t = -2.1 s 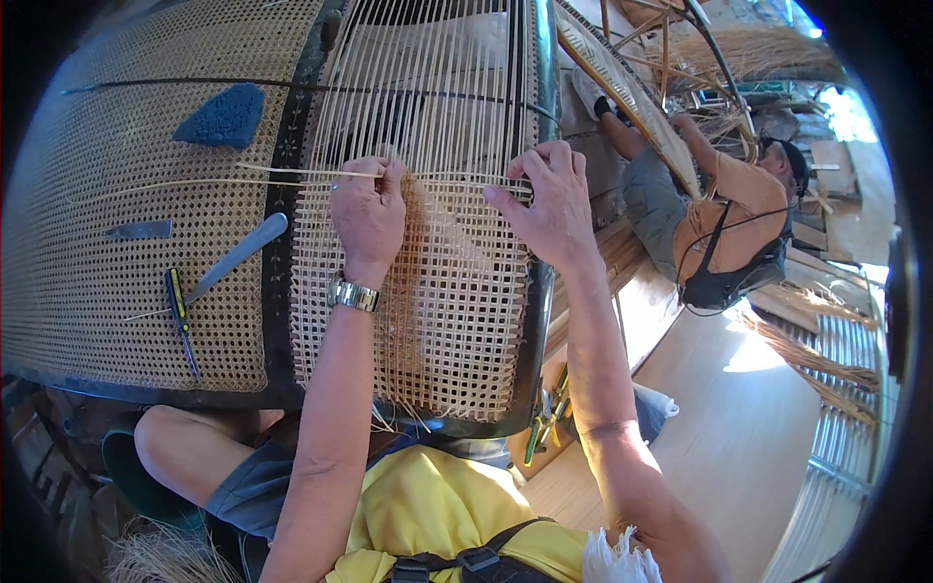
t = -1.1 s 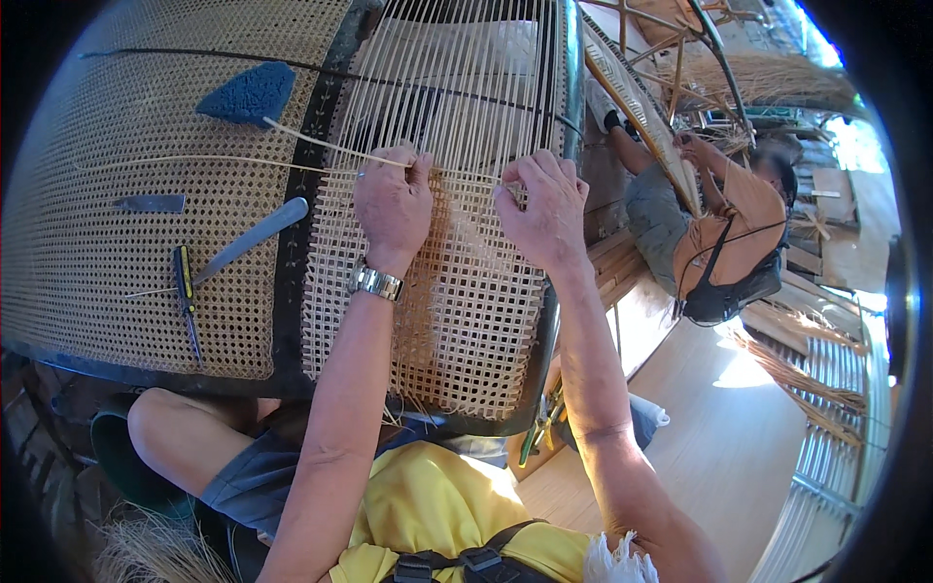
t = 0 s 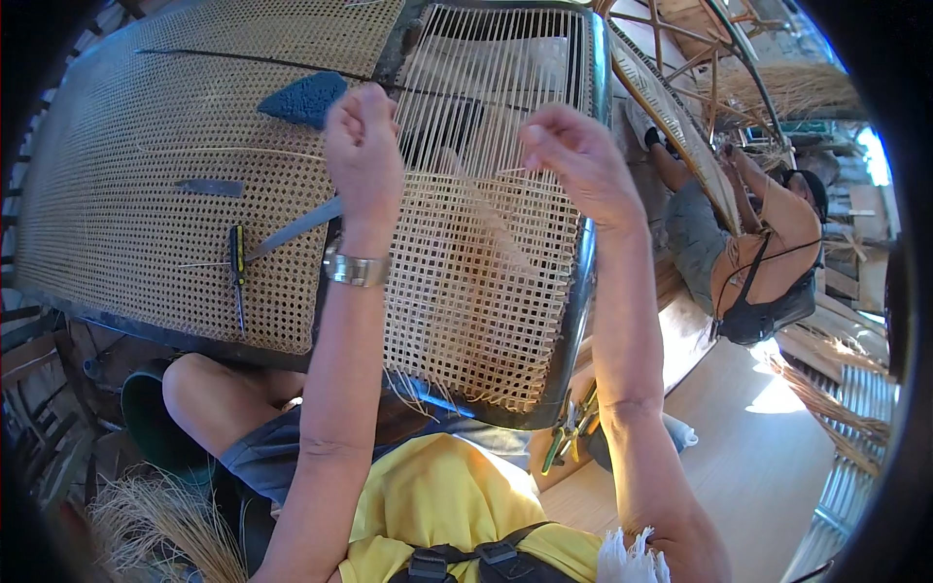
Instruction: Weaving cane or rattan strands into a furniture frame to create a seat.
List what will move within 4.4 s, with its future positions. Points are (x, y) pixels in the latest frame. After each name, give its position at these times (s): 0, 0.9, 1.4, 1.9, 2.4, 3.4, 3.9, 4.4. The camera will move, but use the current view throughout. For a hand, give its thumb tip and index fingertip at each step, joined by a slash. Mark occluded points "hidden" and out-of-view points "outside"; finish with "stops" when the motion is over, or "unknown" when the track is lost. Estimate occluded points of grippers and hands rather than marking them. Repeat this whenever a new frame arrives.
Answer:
short cane strand: (503, 172) (509, 153) (507, 156) (497, 158) (492, 156) (483, 154) (469, 152) (472, 152)
left hand: (390, 91)/(394, 94) (485, 162)/(482, 158) (487, 162)/(481, 169) (484, 159)/(479, 162) (480, 158)/(479, 170) (460, 154)/(455, 158) (449, 152)/(450, 159) (456, 154)/(458, 162)
right hand: (536, 132)/(528, 136) (538, 156)/(542, 161) (541, 162)/(542, 165) (515, 160)/(522, 163) (512, 164)/(520, 169) (507, 158)/(511, 162) (497, 157)/(502, 161) (496, 156)/(500, 160)

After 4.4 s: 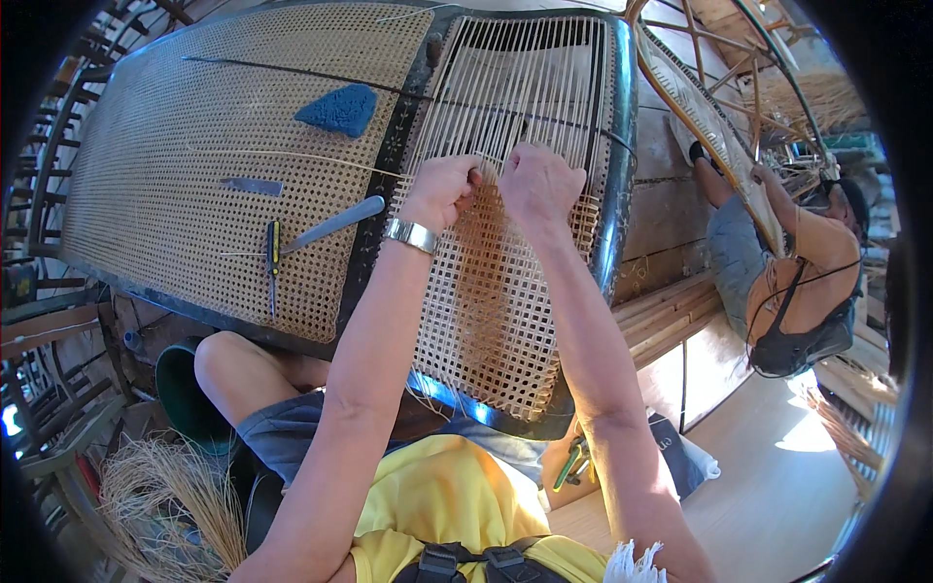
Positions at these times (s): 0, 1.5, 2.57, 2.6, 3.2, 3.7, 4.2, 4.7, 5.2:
short cane strand: (491, 160) (485, 155) (478, 157) (478, 159) (470, 158) (473, 155) (458, 154) (458, 155) (434, 170)
left hand: (476, 162)/(477, 171) (476, 162)/(471, 164) (463, 160)/(461, 170) (464, 162)/(463, 172) (454, 160)/(459, 170) (450, 159)/(449, 164) (443, 155)/(439, 161) (447, 157)/(445, 170) (370, 154)/(372, 164)
right hand: (514, 164)/(519, 169) (499, 157)/(508, 158) (495, 162)/(501, 164) (495, 162)/(501, 164) (494, 163)/(498, 166) (494, 158)/(502, 162) (485, 155)/(491, 158) (477, 159)/(485, 161) (483, 174)/(482, 169)

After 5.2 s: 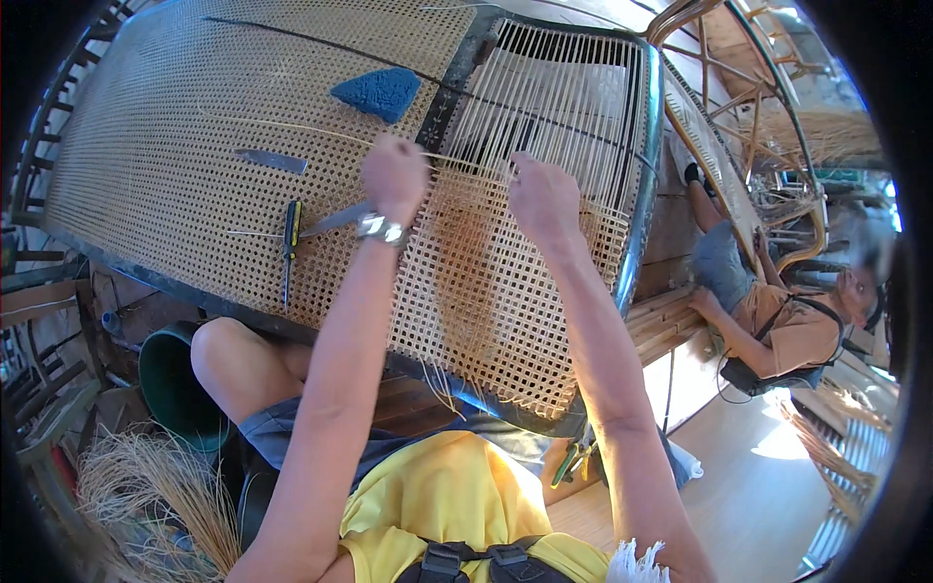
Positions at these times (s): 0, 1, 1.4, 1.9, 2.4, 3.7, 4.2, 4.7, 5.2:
short cane strand: (466, 165) (483, 148) (484, 151) (474, 151) (465, 149) (454, 150) (461, 151) (403, 157) (444, 160)
left hand: (399, 140)/(398, 150) (469, 150)/(466, 153) (466, 154)/(463, 163) (458, 153)/(456, 157) (450, 152)/(450, 159) (438, 151)/(427, 148) (436, 146)/(437, 141) (302, 134)/(293, 139) (420, 150)/(412, 146)
right hand: (517, 175)/(515, 170) (502, 148)/(512, 151) (508, 152)/(513, 154) (493, 153)/(501, 153) (485, 155)/(493, 154) (474, 158)/(483, 151) (472, 165)/(479, 159) (482, 163)/(474, 154) (485, 155)/(474, 145)

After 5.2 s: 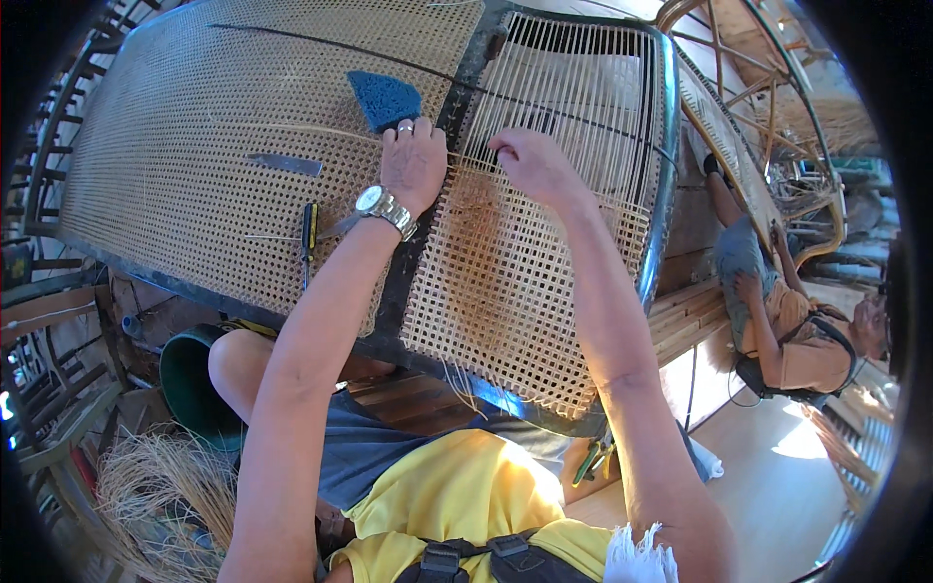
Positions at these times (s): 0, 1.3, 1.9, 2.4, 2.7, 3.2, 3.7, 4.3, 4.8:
short cane strand: (466, 159) (451, 158) (441, 157) (427, 152) (444, 156) (467, 160) stops
long cane strand: (332, 133) (332, 133) (332, 133) (332, 133) (332, 133) (377, 157) (339, 164) (346, 154) (346, 154)
left hand: (442, 150)/(434, 146) (429, 148)/(405, 153) (400, 146)/(374, 151) (384, 138)/(362, 143) (425, 162)/(417, 158) (439, 163)/(430, 159) (308, 114)/(297, 108) (425, 199)/(410, 167) (601, 241)/(591, 194)
right hand: (506, 153)/(495, 144) (610, 232)/(637, 198) (615, 226)/(652, 198) (621, 221)/(663, 202) (622, 222)/(664, 202) (620, 221)/(661, 204) (614, 211)/(659, 194) (619, 202)/(655, 190) (641, 201)/(667, 190)

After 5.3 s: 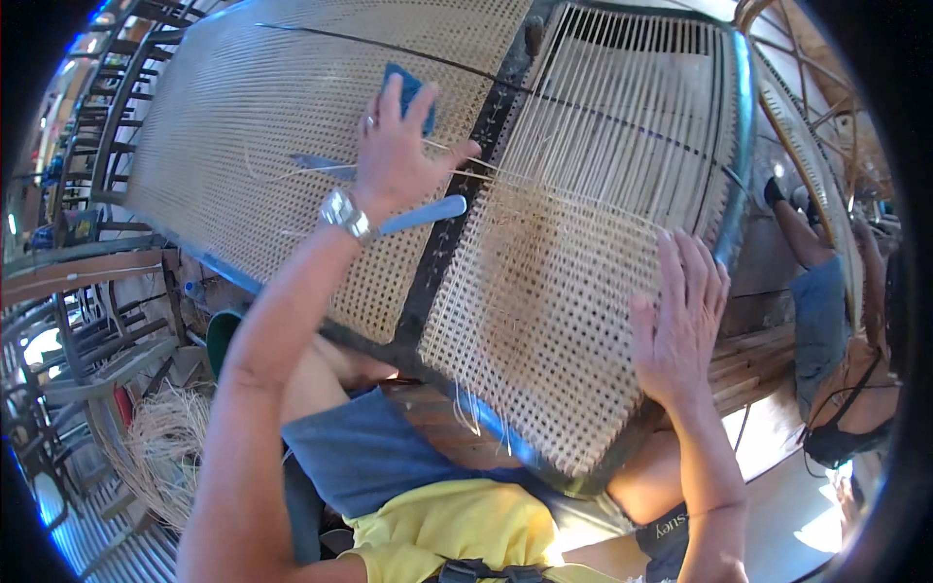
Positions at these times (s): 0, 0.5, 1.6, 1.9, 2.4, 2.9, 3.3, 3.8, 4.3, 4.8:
blue sponge: (408, 96) (668, 233) (513, 331) (409, 155) (404, 144) (404, 144) (404, 144) (384, 110) (335, 67) (335, 67)
long flat metal tool: (413, 217) (413, 217) (413, 217) (413, 217) (413, 217) (413, 217) (411, 216) (668, 238) (685, 184) (654, 186)
left hand: (457, 143)/(434, 99) (662, 277)/(657, 215) (493, 351)/(478, 338) (405, 163)/(381, 160) (545, 215)/(544, 205) (418, 220)/(404, 205) (411, 229)/(411, 219) (381, 124)/(352, 120) (457, 166)/(453, 152) (461, 160)/(437, 165)
right hand: (641, 294)/(668, 238) (703, 246)/(731, 259) (687, 260)/(718, 277) (675, 256)/(713, 268) (681, 261)/(719, 268) (431, 231)/(448, 188) (427, 233)/(434, 221) (672, 297)/(675, 275) (703, 225)/(696, 222) (681, 215)/(676, 213)

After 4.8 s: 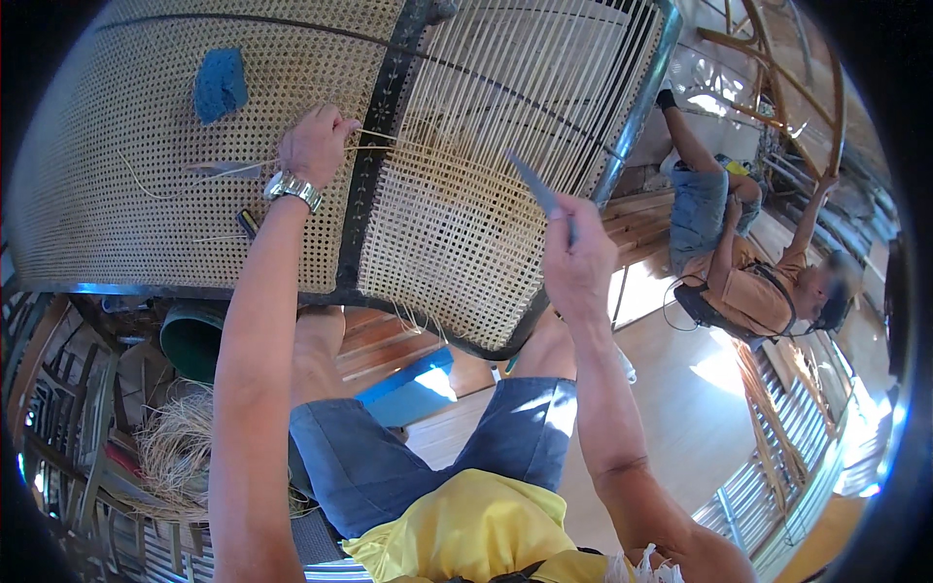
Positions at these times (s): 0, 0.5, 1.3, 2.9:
long flat metal tool: (541, 194) (507, 176) (447, 177) hidden
left hand: (357, 122)/(333, 128) (359, 119)/(336, 126) (349, 128)/(325, 134) (275, 181)/(249, 172)
right hand: (559, 211)/(556, 202) (531, 203)/(529, 189) (467, 204)/(470, 191) (436, 203)/(437, 188)

